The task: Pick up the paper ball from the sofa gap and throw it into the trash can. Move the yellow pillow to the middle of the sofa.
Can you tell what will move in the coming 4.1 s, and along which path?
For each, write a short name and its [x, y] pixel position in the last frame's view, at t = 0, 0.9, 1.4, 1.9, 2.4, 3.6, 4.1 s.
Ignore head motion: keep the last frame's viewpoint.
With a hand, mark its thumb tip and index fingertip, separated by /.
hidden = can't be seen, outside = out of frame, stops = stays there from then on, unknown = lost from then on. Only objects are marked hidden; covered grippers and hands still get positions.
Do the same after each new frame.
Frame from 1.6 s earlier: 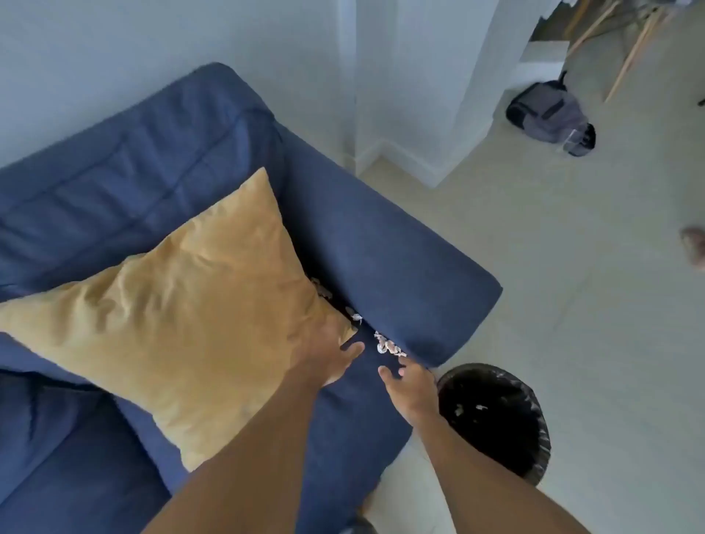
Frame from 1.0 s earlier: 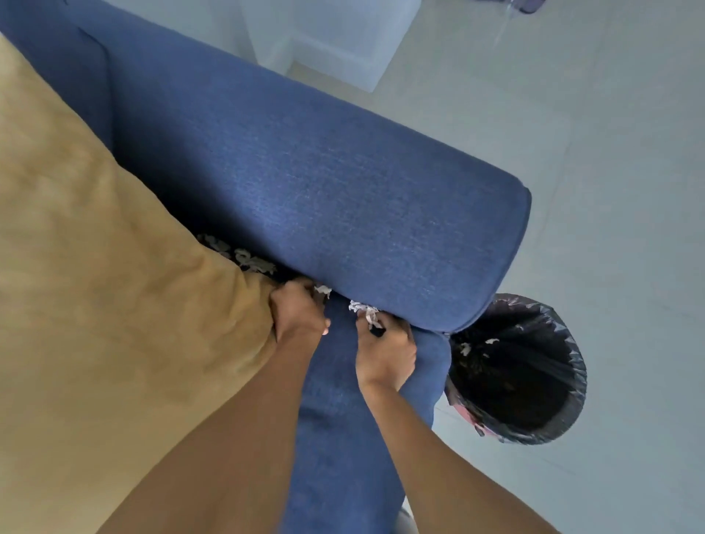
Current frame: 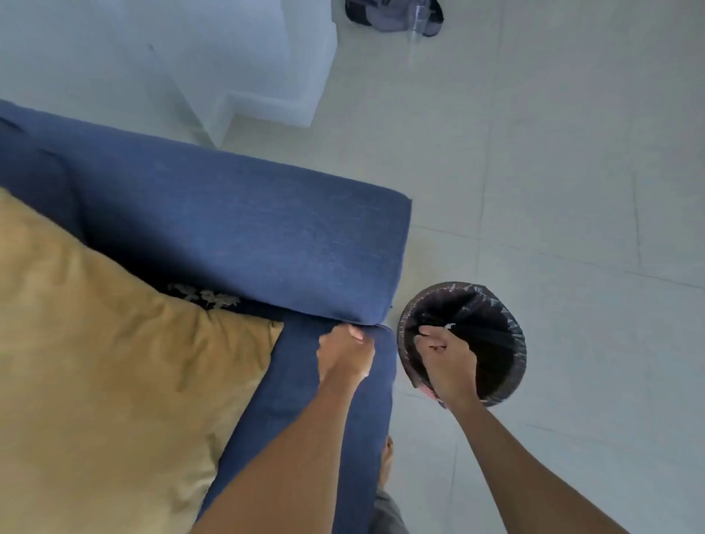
yellow pillow: [110, 385] [110, 385] [110, 385] [110, 385] [110, 385] [144, 371] outside
white crumpled paper ball: [219, 298] [205, 297] [206, 298] [392, 331] [479, 356] hidden hidden
white crumpled paper ball: [184, 292] [169, 292] [182, 293] [343, 347] [446, 356] hidden hidden
left hand: [365, 335]/[369, 339] [181, 292]/[161, 295] [186, 295]/[184, 289] [351, 339]/[349, 360] [435, 319]/[431, 317] outside unknown
right hand: [420, 339]/[419, 332] [195, 297]/[222, 304] [211, 300]/[210, 292] [394, 332]/[397, 335] [505, 319]/[506, 310] [1, 322]/[87, 337] outside

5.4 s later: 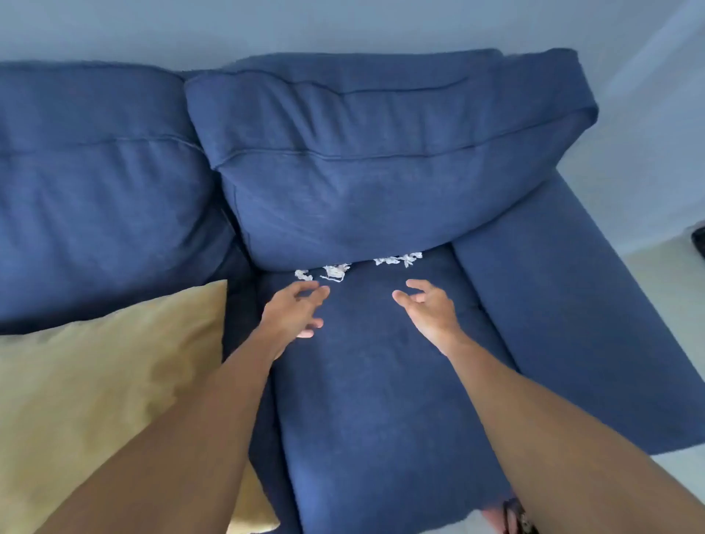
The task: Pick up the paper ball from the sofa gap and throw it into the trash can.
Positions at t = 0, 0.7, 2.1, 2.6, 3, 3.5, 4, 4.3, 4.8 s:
white crumpled paper ball: [386, 261] [400, 259] hidden hidden hidden hidden hidden hidden hidden
white crumpled paper ball: [336, 272] [336, 272] [336, 272] [339, 271] [361, 277] [554, 416] outside hidden hidden
white crumpled paper ball: [303, 275] [303, 275] [303, 275] [303, 275] [319, 278] [506, 367] [616, 502] hidden hidden
left hand: [327, 286]/[322, 286] [396, 259]/[393, 267] [472, 360]/[469, 353] [312, 281]/[294, 278] [324, 273]/[320, 278] [526, 369]/[510, 373] [628, 521]/[607, 492] [543, 415]/[532, 401] [321, 280]/[304, 278]
right hand: [396, 291]/[406, 285] [420, 261]/[419, 264] [519, 394]/[518, 387] [329, 276]/[349, 268] [364, 285]/[371, 289] [556, 421]/[560, 427] outside [601, 471]/[598, 467] [401, 314]/[409, 304]

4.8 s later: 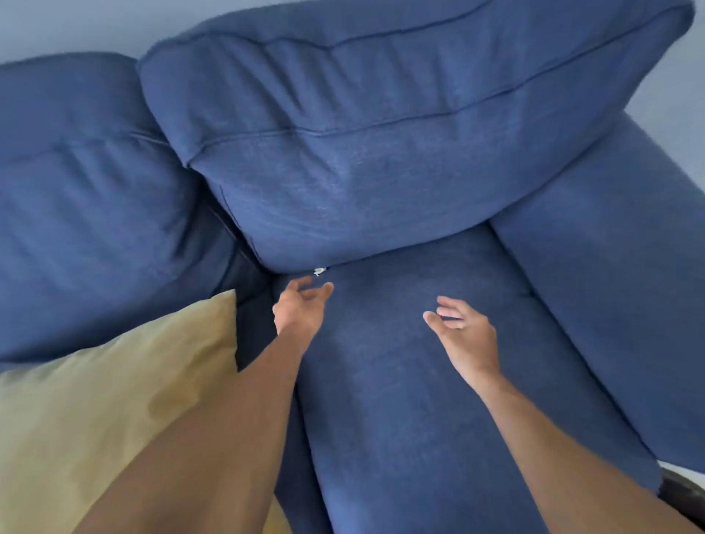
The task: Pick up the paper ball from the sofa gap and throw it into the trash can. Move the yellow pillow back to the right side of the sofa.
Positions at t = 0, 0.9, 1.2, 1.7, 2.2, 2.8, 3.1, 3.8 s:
yellow pillow: [105, 424] [105, 424] [105, 424] [105, 424] [105, 424] [105, 424] [89, 501] [364, 330]
small white paper scrap: [319, 271] [352, 279] [488, 349] outside hidden hidden hidden hidden
left hand: [329, 281]/[312, 280] [354, 277]/[350, 286] [494, 346]/[478, 349] outside [698, 509]/[673, 493] [104, 424]/[125, 416] outside [282, 392]/[257, 331]
right hand: [428, 313]/[437, 300] [434, 299]/[444, 285] [557, 395]/[576, 379] outside outside [243, 439]/[273, 409] [97, 455]/[186, 416] [476, 366]/[488, 319]

